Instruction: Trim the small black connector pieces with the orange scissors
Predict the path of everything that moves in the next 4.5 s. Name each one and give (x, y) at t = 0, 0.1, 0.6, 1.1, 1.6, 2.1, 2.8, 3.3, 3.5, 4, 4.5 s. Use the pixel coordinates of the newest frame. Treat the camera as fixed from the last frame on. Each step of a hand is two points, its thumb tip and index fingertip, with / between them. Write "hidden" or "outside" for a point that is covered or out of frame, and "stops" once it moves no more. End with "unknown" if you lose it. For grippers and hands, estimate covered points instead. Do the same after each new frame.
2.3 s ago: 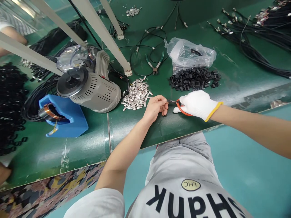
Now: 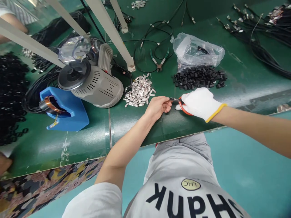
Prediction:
left hand: (170, 99)/(171, 102) (170, 99)/(171, 102) (170, 97)/(171, 101) (172, 97)/(170, 101) (178, 98)/(174, 98) (176, 98)/(175, 100) (177, 98)/(177, 98) (175, 98)/(175, 102) (175, 99)/(175, 103) (176, 97)/(179, 105) (177, 97)/(181, 104)
right hand: (178, 107)/(189, 102) (178, 106)/(189, 102) (174, 106)/(188, 104) (175, 107)/(190, 103) (175, 106)/(189, 110) (173, 106)/(188, 103) (177, 106)/(188, 101) (183, 109)/(192, 100) (182, 110)/(192, 103) (184, 110)/(196, 103) (187, 110)/(198, 104)

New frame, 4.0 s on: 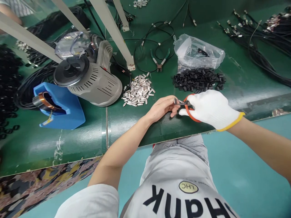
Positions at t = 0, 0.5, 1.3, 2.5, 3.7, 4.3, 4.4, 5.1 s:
left hand: (176, 98)/(179, 106) (176, 98)/(180, 105) (180, 107)/(177, 109) (174, 99)/(176, 96) (175, 98)/(173, 100) (174, 100)/(171, 101) stops
right hand: (183, 111)/(195, 105) (186, 112)/(198, 106) (185, 102)/(185, 98) (186, 104)/(190, 104) (186, 106)/(192, 104) (186, 106)/(193, 104) (186, 106)/(193, 103) (183, 110)/(193, 105)

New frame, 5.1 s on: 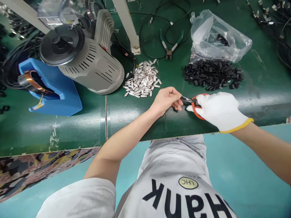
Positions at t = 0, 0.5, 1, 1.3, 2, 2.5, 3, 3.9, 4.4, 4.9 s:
left hand: (185, 96)/(180, 97) (186, 96)/(180, 97) (185, 96)/(179, 97) (186, 92)/(181, 97) (188, 93)/(181, 100) (189, 94)/(181, 100) (190, 95)/(181, 100) (187, 98)/(182, 101) stops

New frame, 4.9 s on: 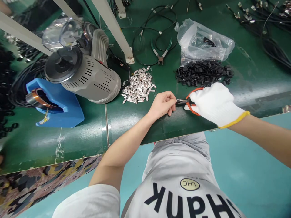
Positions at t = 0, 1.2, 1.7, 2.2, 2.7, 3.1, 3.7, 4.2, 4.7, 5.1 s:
small black connector piece with metal core: (177, 101) (176, 101) (177, 104) (179, 96) (182, 96) (180, 97) (179, 100) (178, 100) (178, 96) (178, 97)
left hand: (178, 101)/(176, 103) (176, 99)/(173, 101) (177, 104)/(174, 104) (178, 96)/(176, 100) (179, 98)/(180, 99) (178, 99)/(178, 103) (178, 101)/(175, 104) stops
right hand: (188, 104)/(200, 102) (185, 108)/(197, 105) (189, 106)/(198, 105) (191, 104)/(202, 101) (187, 110)/(202, 110) (188, 106)/(202, 106) (192, 105)/(193, 109) (200, 97)/(208, 104) (190, 105)/(201, 99) (188, 101)/(199, 100)

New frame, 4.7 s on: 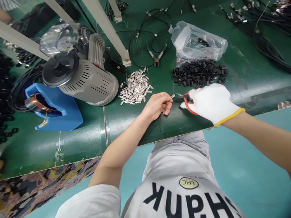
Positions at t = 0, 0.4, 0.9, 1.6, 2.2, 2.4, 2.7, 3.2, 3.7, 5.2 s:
small black connector piece with metal core: (173, 96) (173, 97) (170, 92) (167, 90) (178, 94) (179, 95) (176, 93) (177, 93) (176, 94) (179, 98)
left hand: (172, 99)/(170, 101) (174, 100)/(171, 102) (170, 96)/(166, 99) (167, 92)/(162, 96) (179, 97)/(177, 100) (180, 97)/(178, 99) (178, 95)/(174, 100) (178, 95)/(174, 100) (178, 97)/(175, 101) (179, 102)/(176, 105)
right hand: (185, 104)/(197, 98) (183, 101)/(195, 100) (177, 102)/(190, 107) (169, 102)/(176, 108) (203, 70)/(189, 92) (207, 67)/(189, 88) (206, 70)/(193, 91) unknown

